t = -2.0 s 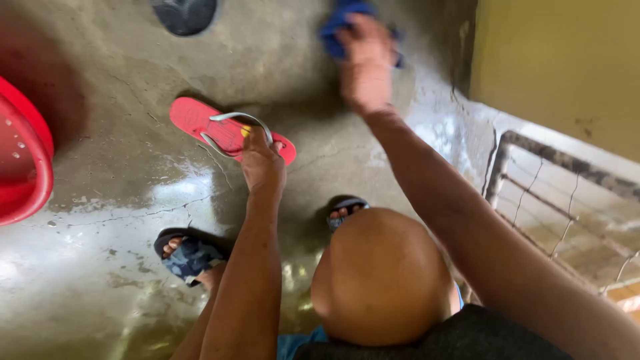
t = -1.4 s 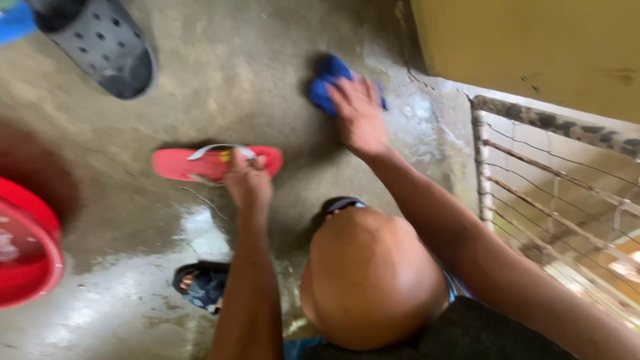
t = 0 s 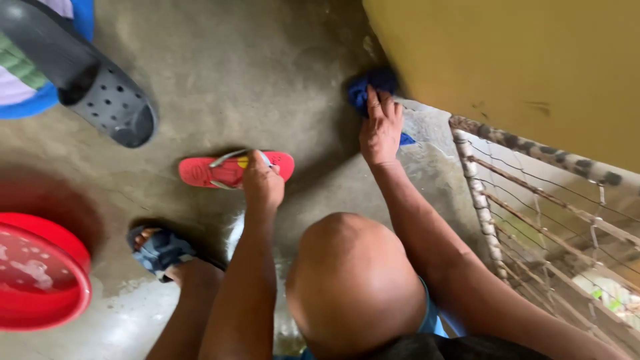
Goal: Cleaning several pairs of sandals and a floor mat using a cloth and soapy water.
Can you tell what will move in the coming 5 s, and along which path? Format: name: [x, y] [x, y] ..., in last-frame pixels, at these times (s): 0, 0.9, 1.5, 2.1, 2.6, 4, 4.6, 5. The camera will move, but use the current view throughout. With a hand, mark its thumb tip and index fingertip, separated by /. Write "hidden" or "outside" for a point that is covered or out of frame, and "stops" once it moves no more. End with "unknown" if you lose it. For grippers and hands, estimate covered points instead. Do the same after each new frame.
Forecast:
blue cloth: [372, 93] [324, 21] [360, 56] [358, 106] [338, 124] [354, 126] [364, 129] [391, 155]
red flip-flop with gray straps: [236, 169] [234, 158] [237, 162] [242, 151] [249, 136] [410, 90] stops
red flip-flop with gray straps: hidden hidden outside hidden hidden outside [357, 21] [386, 38]
left hand: [276, 166]/[262, 157] [269, 159]/[264, 159] [268, 154]/[262, 153] [273, 149]/[268, 148] [244, 145]/[244, 153] outside [361, 71]/[366, 59] [395, 82]/[388, 85]
right hand: [369, 113]/[366, 84] [331, 51]/[326, 9] [350, 81]/[353, 42] [356, 131]/[351, 98] [337, 145]/[320, 133] [351, 152]/[347, 124] [353, 152]/[351, 124] [346, 152]/[352, 132]

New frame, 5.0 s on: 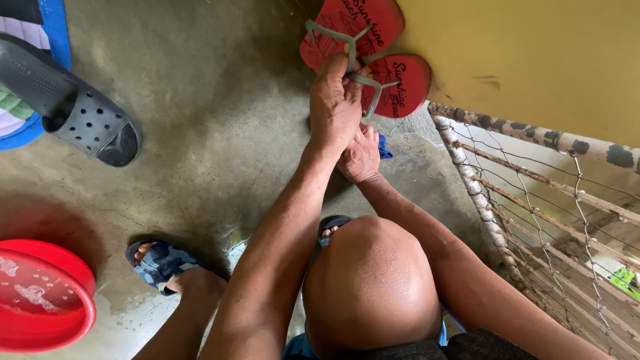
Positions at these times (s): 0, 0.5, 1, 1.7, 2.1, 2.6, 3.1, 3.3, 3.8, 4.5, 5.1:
blue cloth: [378, 146] [328, 151] [305, 122] [218, 134] [227, 136] [247, 130] [228, 125] [190, 84] [166, 109] [185, 117] [193, 51]
dark gray perforated slide sandal: [62, 100] [62, 100] [62, 100] [62, 100] [91, 140] [113, 179] [201, 213] [216, 216] [232, 200] [245, 181] [230, 199]
left hand: [364, 70]/[357, 75] [354, 92]/[337, 56] [284, 121]/[261, 95] [170, 164]/[135, 154] [110, 149]/[76, 118] [157, 180]/[144, 177] [228, 202]/[219, 206] [242, 203]/[235, 208] [255, 188]/[251, 190] [267, 178]/[257, 168] [253, 197]/[244, 185]
right hand: [333, 148]/[336, 128] [328, 169]/[317, 153] [286, 148]/[274, 116] [239, 151]/[210, 139] [252, 150]/[223, 143] [269, 138]/[238, 124] [258, 125]/[220, 136] [203, 109]/[175, 80] [168, 122]/[138, 98] [207, 123]/[173, 113] [205, 79]/[187, 44]

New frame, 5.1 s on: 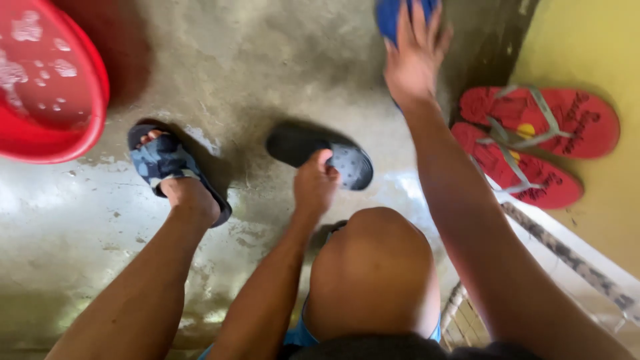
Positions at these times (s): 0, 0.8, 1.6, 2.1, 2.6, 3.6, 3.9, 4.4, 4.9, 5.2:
blue cloth: [402, 18] [408, 80] [441, 135] [485, 222] [464, 201] [323, 144] [250, 21] outside outside outside
dark gray perforated slide sandal: [320, 155] [333, 152] [343, 134] [342, 146] [327, 121] [235, 74] [221, 97] [233, 116] [247, 111] [264, 101]
left hand: [335, 168]/[333, 152] [344, 156]/[337, 157] [346, 148]/[349, 145] [350, 173]/[347, 165] [334, 122]/[328, 117] [252, 97]/[242, 96] [239, 86]/[230, 70] [271, 68]/[286, 29] outside [209, 67]/[213, 43]
right hand: [387, 47]/[401, 8] [413, 86]/[399, 73] [408, 103]/[404, 81] [407, 160]/[410, 144] [407, 137]/[418, 115] [356, 144]/[369, 129] [347, 67]/[365, 48] [267, 100]/[276, 90] [283, 145]/[290, 128] [285, 136]/[287, 113]

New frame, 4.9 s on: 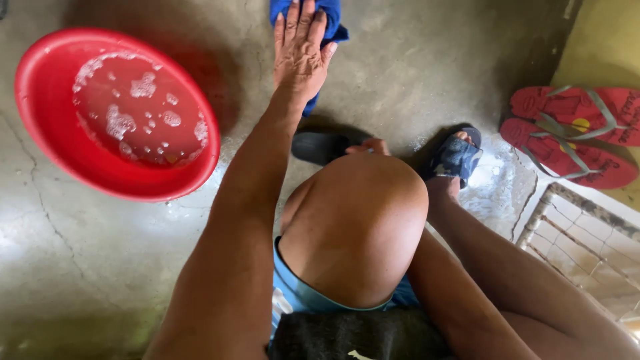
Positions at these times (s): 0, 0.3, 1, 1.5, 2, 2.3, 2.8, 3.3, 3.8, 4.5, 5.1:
blue cloth: [307, 20] [280, 93] [293, 120] stops
dark gray perforated slide sandal: [335, 146] [355, 138] [384, 119] [398, 119] [430, 102] [388, 87] [346, 84] [322, 70] [420, 74] [489, 121] [485, 105]
dark gray perforated slide sandal: hidden hidden hidden hidden hidden hidden [351, 20] [355, 21] [471, 51] [453, 58] [439, 64]
oval patchwork floor mat with blue trim: [297, 0] [297, 0] [297, 0] outside [329, 4] [345, 34] [356, 86] [361, 93] [363, 95] [364, 69] [390, 110]
left hand: [330, 49]/[319, 19] [290, 109]/[294, 89] [298, 41]/[263, 9] outside [326, 77]/[307, 63] [318, 128]/[309, 127] [310, 129]/[304, 124] [316, 126]/[312, 115] [355, 103]/[353, 93] [353, 24]/[350, 30] [365, 82]/[370, 65]
right hand: [364, 169]/[369, 155] [369, 163]/[369, 144] [376, 152]/[395, 142] [392, 152]/[400, 141] [440, 120]/[438, 120] [397, 104]/[396, 102] [339, 101]/[349, 82] [333, 45]/[336, 33] [470, 68]/[470, 82] [528, 99]/[542, 87] [500, 54]/[496, 49]

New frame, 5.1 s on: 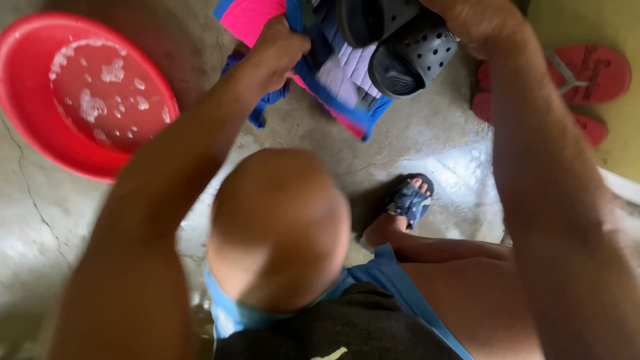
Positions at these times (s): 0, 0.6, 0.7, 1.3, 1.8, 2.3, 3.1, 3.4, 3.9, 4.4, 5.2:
blue cloth: [254, 90] [254, 90] [254, 90] [254, 90] [254, 90] [254, 90] [254, 90] [282, 65] [328, 24] [309, 37] [415, 39]
dark gray perforated slide sandal: [420, 50] [419, 68] [421, 70] [393, 120] [385, 109] [346, 124] [331, 151] [334, 153] [335, 154] [337, 154] [334, 159]
dark gray perforated slide sandal: [374, 16] [378, 71] [378, 74] [358, 134] [354, 135] [316, 139] [290, 148] [289, 151] [293, 164] stops
oval patchwork floor mat with blue trim: [318, 55] [337, 66] [344, 66] [312, 156] [306, 161] [333, 176] [314, 190] stops
left hand: [307, 42]/[312, 26] [314, 111]/[312, 83] [324, 120]/[310, 79] [292, 225]/[298, 180] [322, 258]/[323, 231] [335, 228]/[332, 215] [307, 171]/[292, 159] [345, 173]/[318, 151] [340, 173]/[318, 164] [328, 162]/[303, 152] [325, 162]/[301, 152]
right hand: outside [398, 93]/[413, 91] [395, 102]/[411, 97] [379, 135]/[408, 116] [373, 152]/[385, 140] [357, 177]/[351, 172] [327, 175]/[313, 165] unknown

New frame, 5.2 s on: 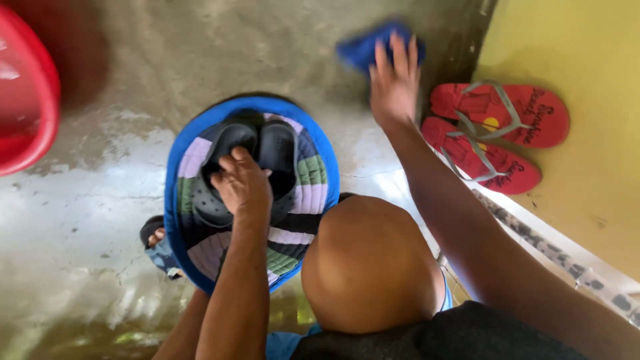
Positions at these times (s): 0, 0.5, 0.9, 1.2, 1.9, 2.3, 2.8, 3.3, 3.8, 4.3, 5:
blue cloth: [378, 48] [437, 17] [467, 16] [429, 20] [500, 4] [464, 8] [502, 8] [489, 10] [456, 71] [459, 123] [459, 118]
dark gray perforated slide sandal: [277, 168] [277, 170] [279, 171] [280, 170] [356, 70] [357, 48] [353, 49] [353, 56] [352, 2] [518, 16] outside
dark gray perforated slide sandal: [225, 172] [227, 169] [230, 166] [231, 165] [310, 63] [304, 44] [300, 42] [302, 46] [312, 32] [507, 100] [548, 50]
left hand: [266, 170]/[238, 156] [270, 170]/[238, 157] [270, 168]/[240, 151] [270, 183]/[238, 163] [333, 91]/[329, 77] [362, 86]/[340, 65] [351, 90]/[331, 70] [350, 92]/[333, 73] [354, 51]/[331, 37] [507, 27]/[470, 29] outside
right hand: [368, 73]/[375, 46] [385, 35]/[404, 18] [408, 31]/[442, 10] [386, 79]/[406, 25] [424, 29]/[458, 4] [394, 42]/[427, 8] [434, 15]/[470, 2] [405, 43]/[441, 15] [378, 104]/[396, 73] [369, 143]/[378, 117] [369, 146]/[375, 117]

